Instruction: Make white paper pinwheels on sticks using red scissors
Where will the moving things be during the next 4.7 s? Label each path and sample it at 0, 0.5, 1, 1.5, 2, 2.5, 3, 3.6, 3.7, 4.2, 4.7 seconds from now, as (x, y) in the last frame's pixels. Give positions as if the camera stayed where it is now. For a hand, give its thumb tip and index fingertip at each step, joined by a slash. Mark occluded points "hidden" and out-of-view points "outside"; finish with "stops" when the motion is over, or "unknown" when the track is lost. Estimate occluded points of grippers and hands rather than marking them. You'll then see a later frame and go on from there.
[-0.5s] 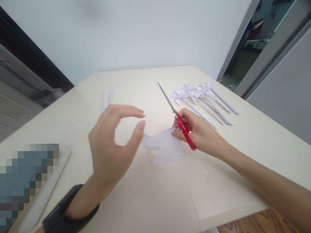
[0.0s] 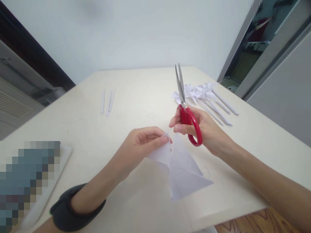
red-handled scissors: (185, 108) (181, 118) (179, 120) (173, 131) (171, 130) (173, 131) (182, 115) (179, 120) (177, 122) (179, 119) (179, 122)
white paper pinwheel sheet: (177, 165) (174, 177) (170, 164) (155, 164) (149, 160) (150, 161) (158, 149) (156, 147) (155, 148) (165, 154) (159, 156)
left hand: (169, 137)/(171, 145) (173, 143)/(177, 149) (168, 140)/(169, 140) (157, 131)/(160, 131) (154, 129)/(156, 129) (156, 130)/(157, 132) (149, 124)/(148, 128) (148, 126)/(149, 127) (148, 127)/(150, 127) (167, 144)/(173, 137) (155, 128)/(154, 127)
right hand: (175, 130)/(178, 121) (173, 145)/(176, 128) (168, 138)/(176, 128) (168, 145)/(180, 135) (170, 145)/(177, 134) (174, 140)/(178, 133) (173, 129)/(180, 131) (174, 141)/(179, 133) (173, 142)/(179, 134) (174, 138)/(180, 131) (170, 133)/(183, 132)

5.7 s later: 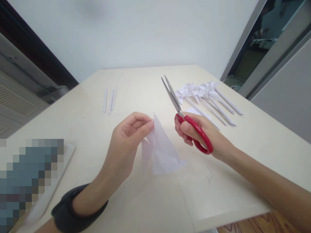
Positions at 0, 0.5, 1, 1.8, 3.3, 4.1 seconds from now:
red-handled scissors: (183, 117) (182, 116) (179, 119) (183, 114) (181, 123) (180, 132)
white paper pinwheel sheet: (158, 149) (152, 142) (154, 145) (171, 157) (167, 157) (170, 155)
left hand: (154, 123)/(152, 125) (148, 121)/(146, 121) (150, 125)/(148, 119) (166, 133)/(162, 131) (160, 128)/(157, 129) (166, 134)/(164, 124)
right hand: (176, 127)/(183, 133) (178, 138)/(180, 129) (176, 140)/(182, 131) (175, 125)/(187, 125) (185, 128)/(186, 127) (173, 137)/(173, 135)

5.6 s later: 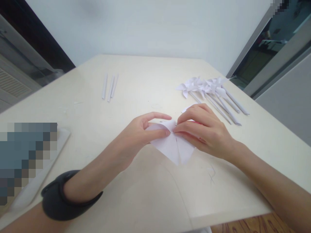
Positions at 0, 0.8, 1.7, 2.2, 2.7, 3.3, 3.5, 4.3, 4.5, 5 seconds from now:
white paper pinwheel sheet: (173, 139) (162, 125) (160, 117) (160, 117) (158, 115) (157, 115) (158, 115) (164, 125) (162, 122) (165, 125)
left hand: (171, 130)/(173, 118) (162, 118)/(164, 115) (156, 113)/(156, 106) (156, 112)/(154, 108) (154, 112)/(153, 106) (152, 110)/(151, 105) (154, 110)/(151, 105) (162, 119)/(162, 117) (159, 118)/(159, 114) (163, 122)/(162, 117)
right hand: (181, 131)/(179, 133) (176, 147)/(175, 138) (182, 127)/(182, 124) (179, 131)/(178, 131) (181, 130)/(175, 134) (181, 133)/(174, 130) (183, 132)/(176, 135) (182, 143)/(177, 148) (185, 138)/(172, 141) (177, 131)/(179, 132)

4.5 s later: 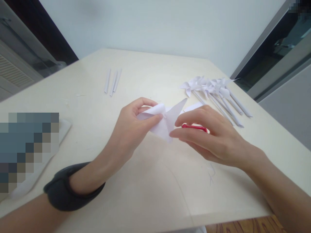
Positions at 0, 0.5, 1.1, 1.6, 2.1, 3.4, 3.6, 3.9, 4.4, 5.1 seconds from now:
white paper pinwheel sheet: (164, 118) (168, 121) (171, 125) (172, 127) (173, 128) (175, 120) (176, 120) (176, 118) (174, 120) (182, 132)
left hand: (162, 114)/(162, 110) (165, 118)/(166, 113) (170, 122)/(170, 118) (171, 124)/(171, 118) (175, 123)/(172, 118) (171, 122)/(168, 111) (169, 123)/(170, 116) (169, 121)/(171, 116) (167, 122)/(172, 117) (175, 133)/(176, 119)
right hand: (187, 135)/(174, 138) (180, 128)/(182, 130) (179, 128)/(182, 131) (180, 127)/(184, 132) (180, 127)/(186, 131) (191, 112)/(185, 118) (190, 116)/(187, 115) (194, 120)/(192, 117) (194, 115)/(189, 103) (199, 131)/(196, 135)

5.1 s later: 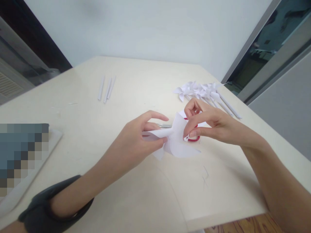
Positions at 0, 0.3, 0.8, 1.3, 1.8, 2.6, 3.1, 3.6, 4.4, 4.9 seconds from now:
white paper pinwheel sheet: (173, 137) (171, 140) (168, 140) (167, 145) (166, 146) (170, 142) (164, 128) (160, 124) (162, 127) (163, 126)
left hand: (167, 138)/(168, 124) (166, 142)/(168, 125) (163, 141)/(167, 124) (166, 143)/(168, 124) (170, 144)/(166, 121) (167, 141)/(166, 121) (165, 130)/(161, 113) (159, 123)/(153, 110) (160, 127)/(155, 114) (165, 131)/(161, 119)
right hand: (189, 136)/(186, 140) (178, 138)/(176, 142) (175, 137)/(174, 144) (174, 140)/(177, 144) (177, 138)/(179, 145) (175, 127)/(173, 118) (156, 156)/(160, 151) (166, 145)/(158, 144) (164, 146)/(160, 152) (169, 131)/(171, 135)

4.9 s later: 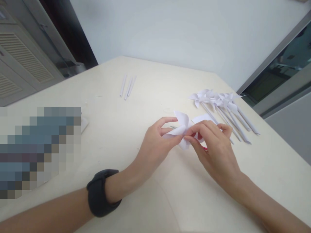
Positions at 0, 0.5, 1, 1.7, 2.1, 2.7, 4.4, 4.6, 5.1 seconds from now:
white paper pinwheel sheet: (184, 130) (183, 134) (185, 137) (184, 139) (185, 138) (185, 138) (114, 159) (138, 159) (178, 157)
small white bead: (92, 105) (92, 105) (92, 105) (92, 105) (92, 105) (92, 105) hidden hidden (186, 155)
left hand: (187, 135)/(181, 122) (185, 137)/(186, 124) (189, 140)/(184, 121) (184, 140)/(180, 117) (183, 140)/(180, 117) (186, 139)/(181, 116) (110, 152)/(113, 137) (135, 157)/(142, 151) (174, 157)/(180, 156)
right hand: (189, 136)/(190, 139) (191, 137)/(191, 140) (191, 138)/(191, 141) (190, 137)/(191, 142) (194, 138)/(192, 142) (195, 138)/(194, 142) (96, 103)/(97, 99) (141, 112)/(138, 113) (186, 156)/(181, 155)

